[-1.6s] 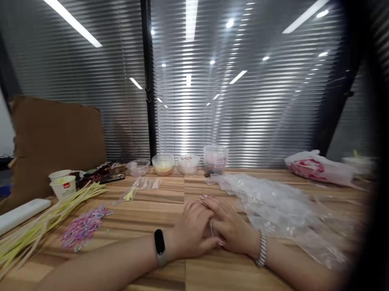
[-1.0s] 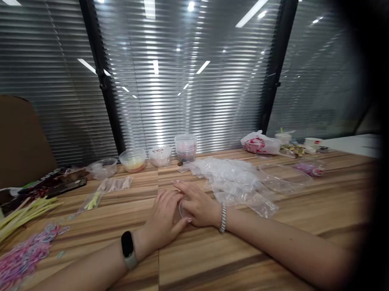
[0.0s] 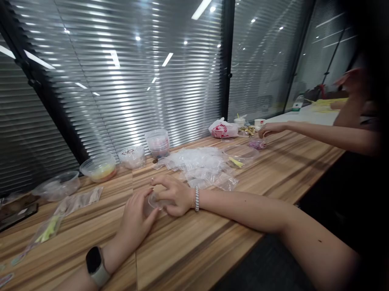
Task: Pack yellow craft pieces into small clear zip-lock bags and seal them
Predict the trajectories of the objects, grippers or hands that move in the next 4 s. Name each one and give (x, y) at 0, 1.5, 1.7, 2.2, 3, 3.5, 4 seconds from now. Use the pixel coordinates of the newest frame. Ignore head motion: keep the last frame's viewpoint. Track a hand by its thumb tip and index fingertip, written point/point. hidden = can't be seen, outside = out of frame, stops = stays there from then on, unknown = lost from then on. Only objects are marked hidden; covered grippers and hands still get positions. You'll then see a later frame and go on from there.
small clear zip-lock bag: (154, 200) (145, 196) (145, 198) (145, 195) (150, 200) (151, 203) (149, 203)
yellow pipe-cleaner craft piece: (236, 162) (218, 137) (174, 147) (156, 181) (150, 197) (149, 202) (145, 207)
left hand: (157, 206)/(153, 191) (152, 199)/(143, 185) (152, 200)/(142, 185) (152, 200)/(143, 186) (157, 206)/(151, 192) (157, 208)/(153, 195) (155, 206)/(156, 192)
right hand: (166, 208)/(156, 202) (215, 132)/(214, 132) (176, 141)/(176, 135) (161, 177)/(167, 173) (154, 199)/(155, 197) (155, 200)/(153, 199) (155, 198)/(151, 197)

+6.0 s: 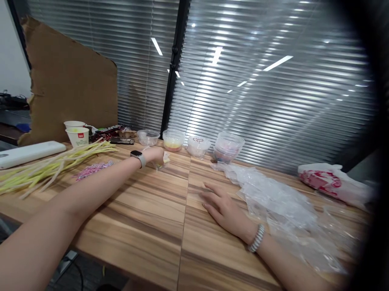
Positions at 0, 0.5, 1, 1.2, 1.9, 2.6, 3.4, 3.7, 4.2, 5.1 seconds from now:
small clear zip-lock bag: (158, 164) (154, 161) (150, 158) (149, 156) (152, 154) stops
right hand: (207, 204)/(201, 194) (206, 204)/(199, 194) (206, 205)/(199, 194) (206, 205)/(199, 195) (205, 205)/(199, 195) (206, 205)/(199, 196) (226, 191)/(226, 173) (243, 186)/(251, 171) (240, 192)/(250, 187) (239, 189)/(242, 180)

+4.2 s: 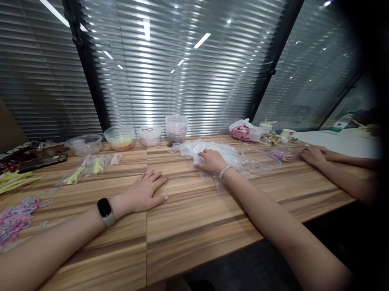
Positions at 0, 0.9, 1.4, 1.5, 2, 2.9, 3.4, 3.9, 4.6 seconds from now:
small clear zip-lock bag: hidden hidden (192, 161) (192, 161) (187, 157) (164, 180) (162, 181) (162, 181) (165, 185)
left hand: (168, 197)/(169, 178) (168, 194)/(169, 179) (167, 194)/(170, 179) (167, 194)/(170, 179) (167, 195)/(171, 179) (168, 206)/(174, 178) (169, 193)/(169, 179) (167, 194)/(168, 169) (168, 201)/(166, 166)
right hand: (195, 165)/(201, 157) (192, 164)/(194, 154) (188, 168)/(193, 160) (189, 168)/(194, 161) (187, 165)/(189, 152) (168, 189)/(162, 173) (166, 192)/(160, 174) (168, 190)/(162, 170) (165, 199)/(162, 172)

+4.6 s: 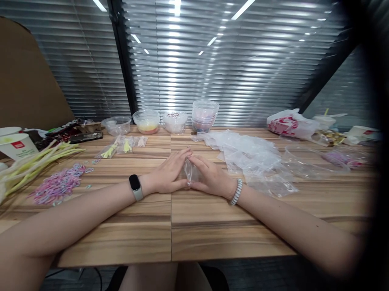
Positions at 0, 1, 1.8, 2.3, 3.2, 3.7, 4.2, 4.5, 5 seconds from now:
small clear zip-lock bag: (190, 171) (187, 164) (189, 169) (190, 169) (190, 173) (189, 172) (187, 169) (187, 166) (182, 162)
left hand: (192, 187)/(193, 152) (189, 173)/(191, 151) (191, 174)/(195, 157) (193, 175)/(195, 160) (190, 172)/(192, 164) (189, 174)/(192, 160) (188, 173)/(191, 155) (188, 173)/(191, 157) (186, 167)/(187, 151)
right hand: (189, 185)/(188, 157) (194, 173)/(190, 156) (193, 183)/(184, 172) (192, 182)/(187, 176) (191, 181)/(187, 176) (191, 181)/(188, 176) (192, 180)/(183, 172) (192, 180)/(182, 170) (193, 179)/(184, 163)

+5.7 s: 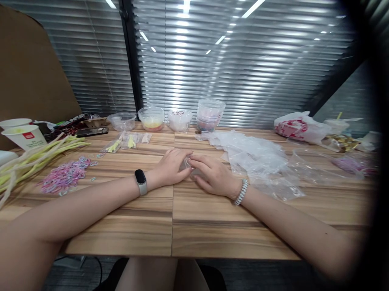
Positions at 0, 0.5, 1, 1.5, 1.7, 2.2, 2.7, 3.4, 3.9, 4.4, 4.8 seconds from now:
left hand: (191, 167)/(194, 154) (192, 169)/(196, 156) (194, 169)/(195, 160) (193, 170)/(196, 160) (193, 170)/(195, 161) (193, 169)/(195, 160) (194, 170)/(195, 161) (195, 170)/(195, 162) (194, 169)/(195, 161) (194, 169)/(195, 162) (196, 174)/(200, 159)

